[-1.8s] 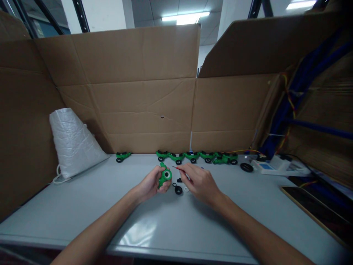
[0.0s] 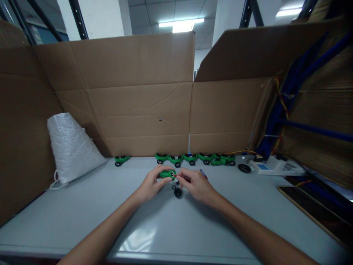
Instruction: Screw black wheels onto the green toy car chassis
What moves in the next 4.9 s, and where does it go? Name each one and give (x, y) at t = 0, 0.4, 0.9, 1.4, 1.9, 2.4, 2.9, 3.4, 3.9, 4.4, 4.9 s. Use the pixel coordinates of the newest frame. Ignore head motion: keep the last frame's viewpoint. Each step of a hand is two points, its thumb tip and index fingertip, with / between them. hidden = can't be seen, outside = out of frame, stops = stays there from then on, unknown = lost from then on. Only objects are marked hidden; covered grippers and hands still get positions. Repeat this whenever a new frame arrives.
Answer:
green toy car chassis: (168, 174) (169, 179) (171, 182) (171, 178) (165, 174) (168, 173) (163, 166) (161, 166) (157, 181) stops
red screwdriver: (184, 177) (185, 179) (185, 180) (184, 175) (184, 171) (188, 166) (187, 165) (190, 163) (199, 174) (204, 188) (204, 188)
left hand: (173, 180)/(175, 172) (173, 183)/(175, 176) (174, 185)/(177, 179) (174, 179)/(176, 172) (170, 176)/(172, 169) (169, 184)/(179, 179) (161, 163)/(161, 158) (162, 166)/(155, 166) (160, 169)/(157, 168) (151, 170)/(153, 168) (152, 170)/(150, 166)
right hand: (178, 178)/(181, 186) (179, 181)/(183, 189) (180, 181)/(183, 187) (179, 174)/(181, 180) (184, 172)/(186, 177) (188, 166)/(190, 171) (186, 167)/(188, 172) (191, 163)/(190, 167) (196, 163)/(196, 164) (196, 168)/(194, 167) (198, 173)/(194, 170)

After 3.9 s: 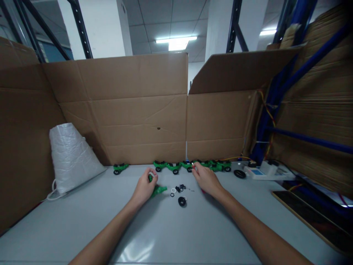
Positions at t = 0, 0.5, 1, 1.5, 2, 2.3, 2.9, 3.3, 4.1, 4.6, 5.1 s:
green toy car chassis: (157, 188) (154, 189) (155, 187) (158, 187) (159, 188) (159, 194) (158, 199) (158, 199) (158, 199) (160, 202) (160, 202)
red screwdriver: (197, 180) (202, 195) (202, 195) (202, 195) (202, 195) (202, 195) (202, 195) (202, 195) (202, 195) (202, 195) hidden
small black plastic connector: (178, 189) (178, 189) (178, 189) (178, 189) (178, 189) (178, 189) (178, 189) (178, 189) (182, 174) (185, 165) (178, 176)
left hand: (159, 176)/(157, 175) (150, 178)/(152, 175) (151, 178)/(149, 173) (158, 178)/(152, 176) (159, 178)/(155, 178) (162, 180)/(158, 182) (153, 170)/(154, 177) (149, 176)/(149, 179) (152, 174)/(152, 181) (172, 191)/(164, 190) (169, 190)/(161, 193)
right hand: (194, 170)/(194, 171) (194, 175)/(192, 173) (196, 179)/(193, 177) (194, 179)/(193, 178) (194, 181)/(193, 180) (194, 181)/(194, 181) (191, 177)/(191, 178) (183, 184)/(180, 183) (181, 178)/(178, 179) (186, 165)/(187, 170) (178, 179)/(177, 176)

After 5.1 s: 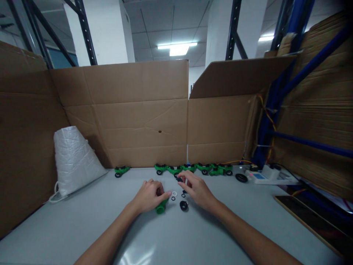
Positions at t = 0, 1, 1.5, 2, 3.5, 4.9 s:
green toy car chassis: (161, 205) (158, 182) (162, 185) (158, 182) (165, 188) (164, 184)
left hand: (170, 193)/(162, 196) (164, 182)/(164, 178) (168, 188)/(167, 184) (164, 185)/(156, 166) (169, 181)/(168, 181) (167, 181)/(165, 177)

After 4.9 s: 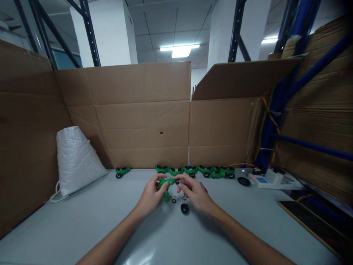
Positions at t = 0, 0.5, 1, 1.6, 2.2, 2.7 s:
left hand: (169, 183)/(167, 179) (170, 183)/(171, 180) (173, 186)/(172, 182) (173, 185)/(169, 185) (174, 187)/(172, 182) (174, 187)/(173, 183)
right hand: (178, 184)/(174, 180) (179, 187)/(173, 182) (179, 190)/(170, 185) (176, 189)/(174, 187) (176, 186)/(174, 190) (177, 186)/(175, 190)

